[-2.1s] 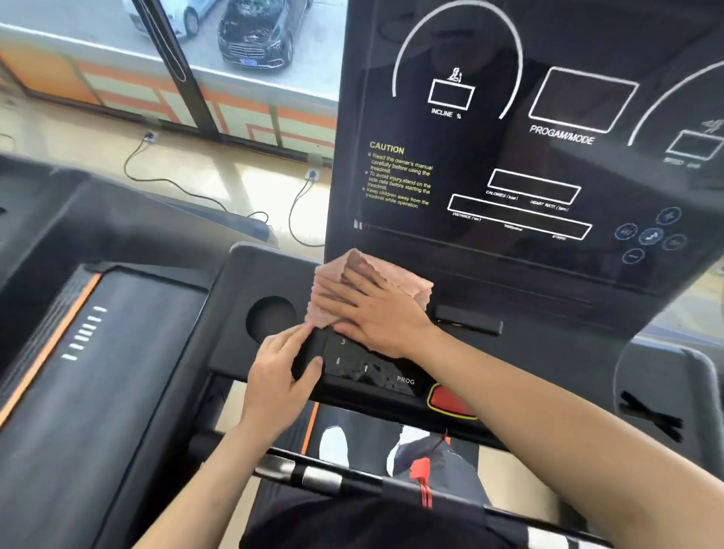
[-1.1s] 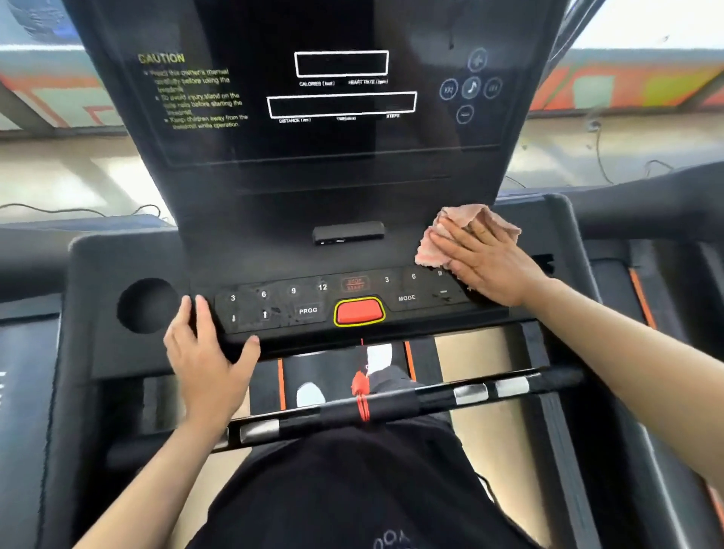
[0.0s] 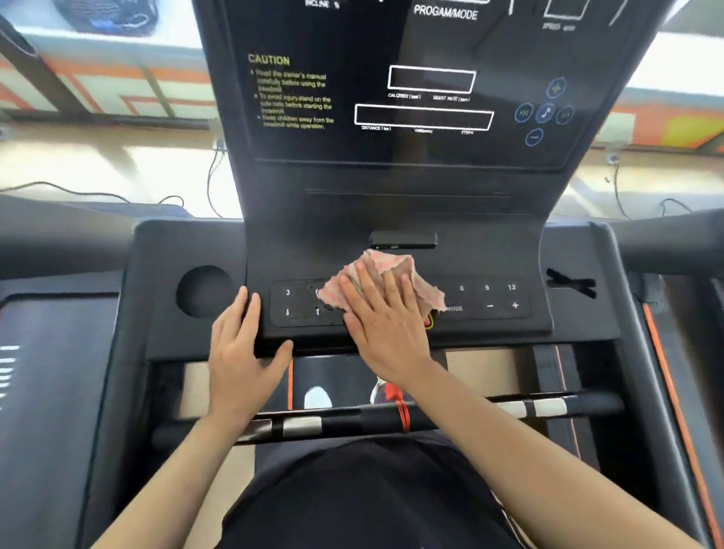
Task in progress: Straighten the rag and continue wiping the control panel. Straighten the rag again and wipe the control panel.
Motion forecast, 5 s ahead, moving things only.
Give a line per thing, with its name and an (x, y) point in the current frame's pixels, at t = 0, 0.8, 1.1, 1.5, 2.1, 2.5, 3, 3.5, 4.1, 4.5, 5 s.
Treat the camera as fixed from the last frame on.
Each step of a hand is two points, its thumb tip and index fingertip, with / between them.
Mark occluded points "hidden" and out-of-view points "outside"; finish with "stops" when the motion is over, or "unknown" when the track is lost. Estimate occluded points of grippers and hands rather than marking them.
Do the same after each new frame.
pink cleaning rag: (380, 283) (268, 313) (278, 308) (360, 302) (520, 313) (621, 509) outside outside outside outside outside
left hand: (285, 339)/(252, 296) (257, 348)/(252, 316) (300, 329)/(294, 289) (384, 332)/(386, 291) (532, 332)/(550, 305) (635, 512)/(609, 501) outside outside outside outside outside
right hand: (352, 309)/(350, 273) (311, 351)/(300, 346) (426, 398)/(434, 379) (474, 428)/(502, 397) (513, 458)/(517, 414) (563, 541)/(572, 520) outside outside outside outside outside

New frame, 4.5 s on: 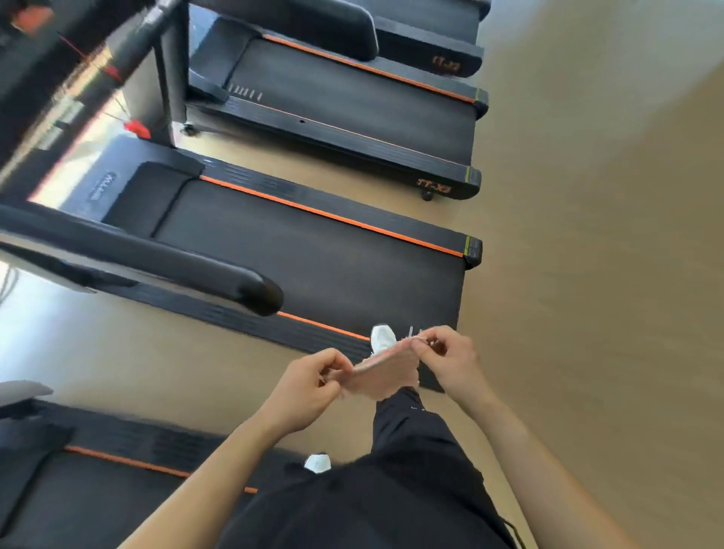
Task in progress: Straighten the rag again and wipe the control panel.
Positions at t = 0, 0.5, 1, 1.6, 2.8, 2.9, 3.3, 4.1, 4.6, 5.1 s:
pink cleaning rag: (380, 372) (373, 188) (247, 104) outside outside outside outside outside outside outside
left hand: (328, 382)/(349, 377) (344, 212)/(353, 201) (232, 134)/(232, 126) (52, 48)/(54, 33) outside outside outside outside outside outside
right hand: (414, 342)/(413, 345) (383, 175)/(385, 176) (257, 81)/(259, 80) outside outside outside outside outside outside outside

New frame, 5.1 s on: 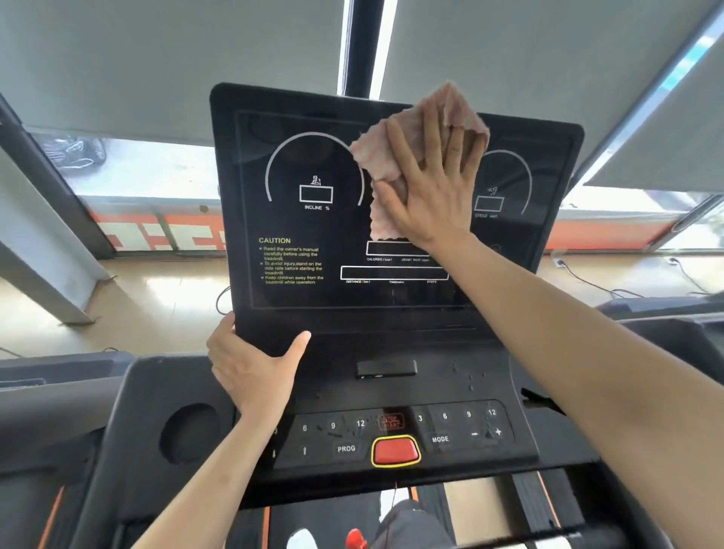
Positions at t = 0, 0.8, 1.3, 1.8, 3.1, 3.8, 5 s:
pink cleaning rag: (419, 156) (444, 217) (504, 186) (482, 276) (489, 340) (468, 336) (297, 374)
left hand: (306, 333)/(241, 318) (357, 369)/(352, 332) (359, 369)/(351, 332) (357, 364)/(349, 332) (352, 365)/(349, 330) (307, 381)/(307, 349) (248, 455)/(234, 420)
right hand: (380, 175)/(399, 123) (407, 232)/(429, 186) (473, 180)/(507, 151) (463, 267)/(503, 247) (475, 346)/(506, 318) (434, 356)/(434, 320) (271, 424)/(248, 396)

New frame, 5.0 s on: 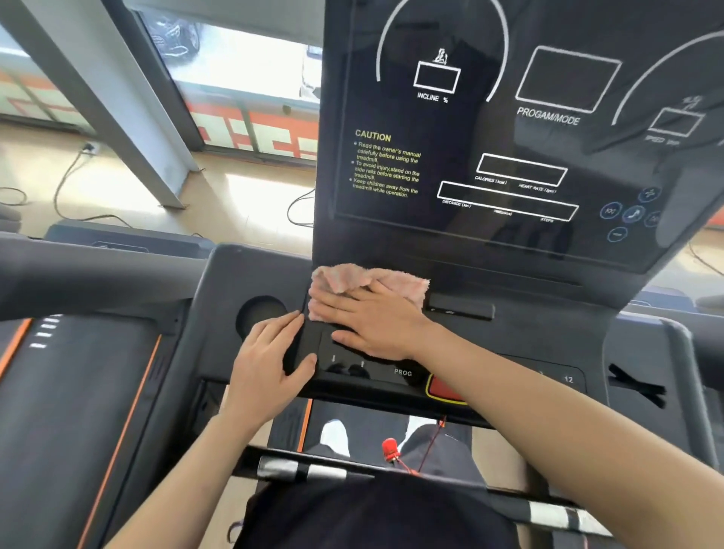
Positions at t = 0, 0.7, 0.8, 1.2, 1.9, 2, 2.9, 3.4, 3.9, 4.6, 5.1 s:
pink cleaning rag: (366, 290) (486, 308) (504, 314) (573, 337) (618, 400) (613, 400) (432, 358) (320, 353) (331, 347) (488, 382) (625, 470)
left hand: (311, 353)/(301, 319) (325, 360)/(299, 319) (327, 365)/(296, 322) (340, 367)/(297, 323) (347, 382)/(300, 323) (347, 384)/(300, 323) (325, 395)/(298, 330) (263, 414)/(256, 364) (348, 376)/(346, 333) (490, 415)/(507, 378) (620, 483)/(632, 475)
right hand: (335, 331)/(316, 300) (466, 348)/(445, 319) (482, 352)/(461, 321) (544, 364)/(530, 325) (555, 406)/(577, 366) (542, 411)/(572, 371) (368, 395)/(397, 341) (279, 427)/(270, 375) (479, 471)/(488, 449) (519, 523)/(528, 486) outside

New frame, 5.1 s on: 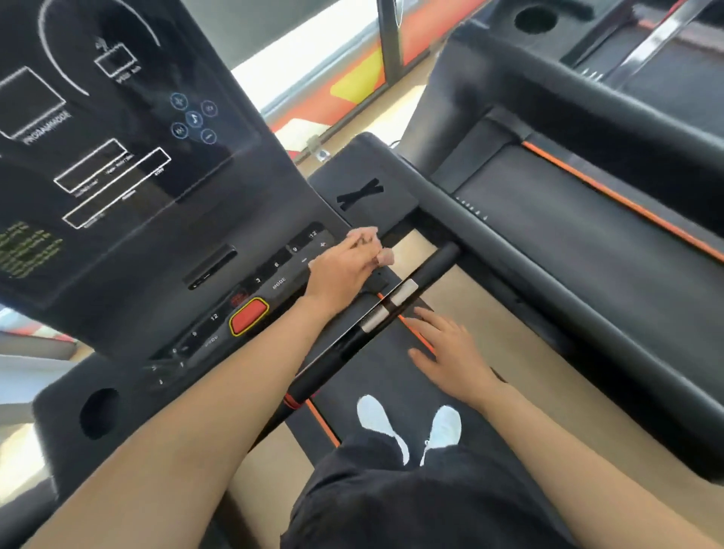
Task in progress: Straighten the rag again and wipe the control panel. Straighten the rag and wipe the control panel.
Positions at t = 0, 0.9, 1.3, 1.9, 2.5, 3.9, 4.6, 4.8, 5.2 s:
pink cleaning rag: (371, 249) (641, 520) outside outside outside outside outside outside outside
left hand: (373, 260)/(381, 247) (666, 536)/(641, 521) outside outside outside outside outside outside outside
right hand: (411, 349)/(406, 320) (632, 517)/(637, 514) outside outside outside outside outside outside outside

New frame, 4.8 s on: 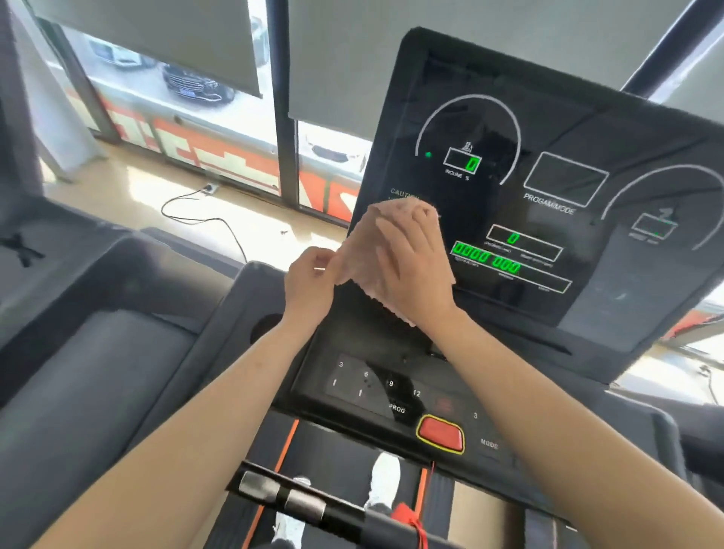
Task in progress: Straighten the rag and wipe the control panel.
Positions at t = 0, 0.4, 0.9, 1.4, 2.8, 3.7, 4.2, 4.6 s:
pink cleaning rag: (390, 254) (390, 255) (433, 151) (476, 157) (558, 253) (679, 199) (606, 311) (678, 287)
left hand: (341, 255)/(339, 261) (333, 263)/(334, 270) (337, 280)/(339, 269) (351, 283)/(340, 268) (398, 293)/(336, 266) (449, 348)/(456, 311) stops
right hand: (383, 236)/(382, 217) (362, 284)/(341, 250) (392, 180)/(382, 125) (432, 172)/(454, 113) (518, 242)/(572, 219) (632, 182)/(699, 152) (577, 295)/(631, 288) (681, 268)/outside

